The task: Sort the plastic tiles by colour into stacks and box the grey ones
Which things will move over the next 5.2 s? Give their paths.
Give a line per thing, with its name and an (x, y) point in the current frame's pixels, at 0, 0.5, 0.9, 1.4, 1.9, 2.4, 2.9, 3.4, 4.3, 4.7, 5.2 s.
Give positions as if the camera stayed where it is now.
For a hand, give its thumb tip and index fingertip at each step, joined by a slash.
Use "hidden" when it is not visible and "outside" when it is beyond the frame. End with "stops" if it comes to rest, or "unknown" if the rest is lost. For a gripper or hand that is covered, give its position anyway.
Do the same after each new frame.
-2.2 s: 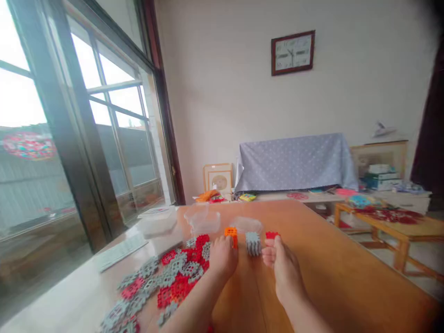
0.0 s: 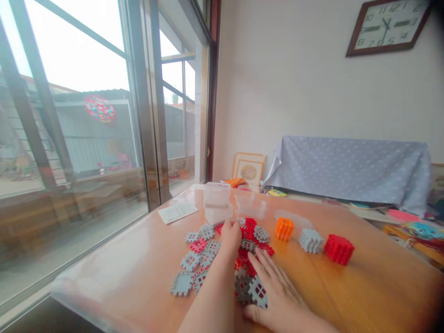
red lattice tile: hidden hidden hidden (265, 248) (265, 248) (265, 248) (265, 248) (265, 248) hidden hidden (247, 235)
grey lattice tile: (259, 290) (260, 268) (254, 262) (247, 255) stops
left hand: (238, 225)/(240, 225) (241, 221)/(243, 227) (230, 214)/(234, 220) (227, 219)/(232, 221) (229, 218)/(233, 223) (227, 218)/(233, 221) (219, 215)/(227, 218) (217, 215)/(224, 216) (214, 216)/(222, 217) (215, 216)/(222, 217) (219, 215)/(227, 217)
right hand: (249, 311)/(251, 257) (253, 269)/(249, 260) (247, 236)/(246, 238) (247, 209)/(250, 214) (240, 220)/(246, 220) (238, 213)/(239, 216) (238, 212)/(236, 219) (268, 229)/(267, 231) (241, 242)/(239, 226) (244, 235)/(240, 236) (243, 233)/(245, 235)

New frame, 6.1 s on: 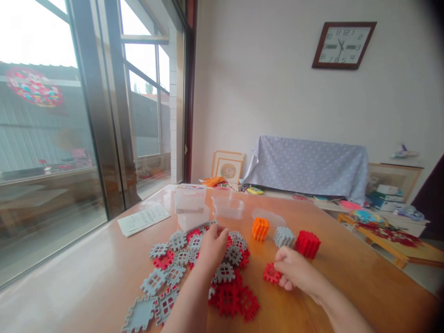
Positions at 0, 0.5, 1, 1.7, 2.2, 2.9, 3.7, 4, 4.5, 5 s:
red lattice tile: (272, 274) (276, 286) (277, 285) (274, 276) (275, 281) (275, 281) (275, 281) (275, 281) hidden hidden
red lattice tile: hidden hidden (245, 253) (245, 253) (245, 253) (253, 247) (273, 253) (274, 257) (283, 274) (283, 284)
left hand: (227, 231)/(227, 233) (236, 262)/(243, 246) (232, 256)/(235, 247) (240, 265)/(245, 250) (234, 253)/(235, 241) (251, 258)/(253, 241) (263, 250)/(261, 246) (262, 250)/(259, 249) (264, 252)/(256, 246) (256, 247)/(251, 244)
right hand: (275, 266)/(278, 265) (288, 301)/(269, 282) (273, 277)/(279, 272) (272, 286)/(272, 273) (271, 268)/(269, 260) (273, 259)/(264, 244) (274, 251)/(265, 236) (279, 253)/(269, 237) (279, 282)/(271, 266) (280, 299)/(273, 276)

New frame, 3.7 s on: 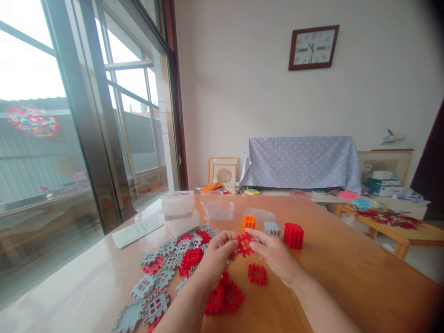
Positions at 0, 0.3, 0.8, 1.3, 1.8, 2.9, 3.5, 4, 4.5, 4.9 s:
red lattice tile: (244, 244) (244, 248) (255, 263) (258, 273) (254, 273) (246, 280) (246, 280) (246, 280) (246, 280) hidden
red lattice tile: (233, 298) (233, 298) (233, 298) (233, 298) (233, 298) (233, 298) (231, 286) (242, 263) (244, 252) (256, 264)
left hand: (239, 243)/(239, 241) (239, 244)/(238, 243) (241, 245)/(236, 242) (235, 242)/(231, 241) (229, 237)/(225, 238) (211, 244)/(212, 244) (222, 253)/(226, 253) (238, 261)/(239, 259) (239, 257)/(236, 254) (236, 249)/(232, 249)
right hand: (250, 243)/(245, 231) (255, 245)/(248, 231) (260, 274)/(253, 260) (263, 291)/(258, 270) (261, 284)/(256, 272) (250, 271)/(244, 263) (236, 296)/(244, 302) (245, 251)/(247, 264) (244, 260)/(239, 240) (260, 270)/(253, 257)

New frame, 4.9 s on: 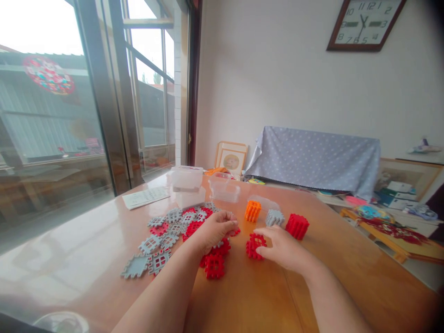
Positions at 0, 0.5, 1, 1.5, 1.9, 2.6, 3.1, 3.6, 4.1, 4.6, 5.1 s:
red lattice tile: (214, 265) (214, 265) (214, 265) (215, 268) (223, 264) (244, 234) (257, 236) (256, 245) stops
red lattice tile: hidden hidden hidden hidden hidden (223, 248) (223, 248) (223, 248) (223, 248) (221, 255) (222, 260)
left hand: (241, 226)/(236, 225) (240, 225)/(236, 226) (238, 223)/(235, 224) (235, 221)/(232, 222) (236, 222)/(234, 223) (241, 230)/(240, 227) (241, 225)/(236, 223) (239, 223)/(234, 223) (227, 239)/(231, 233) (212, 233)/(219, 233) (221, 232)/(227, 233)
right hand: (260, 248)/(254, 236) (257, 256)/(259, 254) (256, 249)/(254, 235) (221, 283)/(216, 269) (219, 273)/(228, 256) (251, 244)/(241, 227) (259, 242)/(253, 228) (259, 253)/(254, 243) (245, 245)/(239, 238) (232, 263)/(223, 259) (221, 276)/(221, 255)

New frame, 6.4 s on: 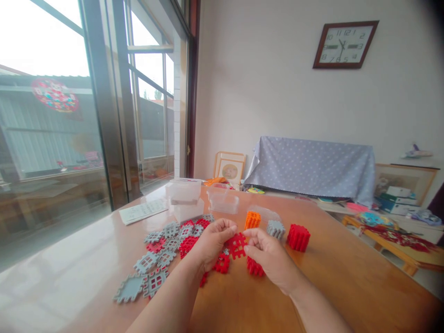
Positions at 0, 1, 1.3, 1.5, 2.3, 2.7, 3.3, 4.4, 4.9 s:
red lattice tile: (237, 245) (260, 253) (258, 257) (258, 258) (258, 258) (256, 258) (258, 261) stops
red lattice tile: (222, 263) (222, 263) (222, 263) (222, 263) (222, 263) (222, 263) (222, 263) (244, 244) (249, 242)
left hand: (238, 228)/(234, 231) (241, 232)/(236, 236) (241, 232)/(236, 237) (240, 232)/(236, 237) (239, 231)/(235, 237) (240, 231)/(235, 237) (234, 239)/(232, 237) (254, 247)/(251, 245) (245, 240)/(244, 240)
right hand: (245, 246)/(243, 237) (264, 263)/(257, 244) (263, 271)/(255, 252) (261, 272)/(255, 252) (261, 271)/(256, 255) (259, 272)/(254, 257) (258, 264)/(256, 245) (250, 235)/(247, 235) (257, 242)/(252, 233)

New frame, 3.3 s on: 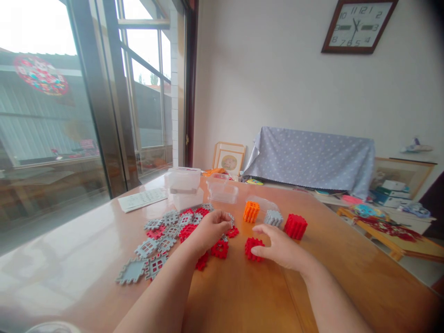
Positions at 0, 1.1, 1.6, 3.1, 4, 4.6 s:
red lattice tile: (220, 249) (243, 231) (248, 230) (256, 245) stops
red lattice tile: (232, 232) (232, 232) (232, 232) (232, 232) (231, 224) (250, 221)
left hand: (234, 226)/(231, 225) (252, 234)/(250, 233) (244, 228)/(243, 227) (233, 236)/(234, 238) (227, 226)/(226, 230) (243, 222)/(239, 224)
right hand: (255, 250)/(254, 233) (250, 223)/(246, 223) (255, 230)/(251, 221) (260, 232)/(257, 222) (260, 228)/(257, 220) (256, 222)/(253, 221)

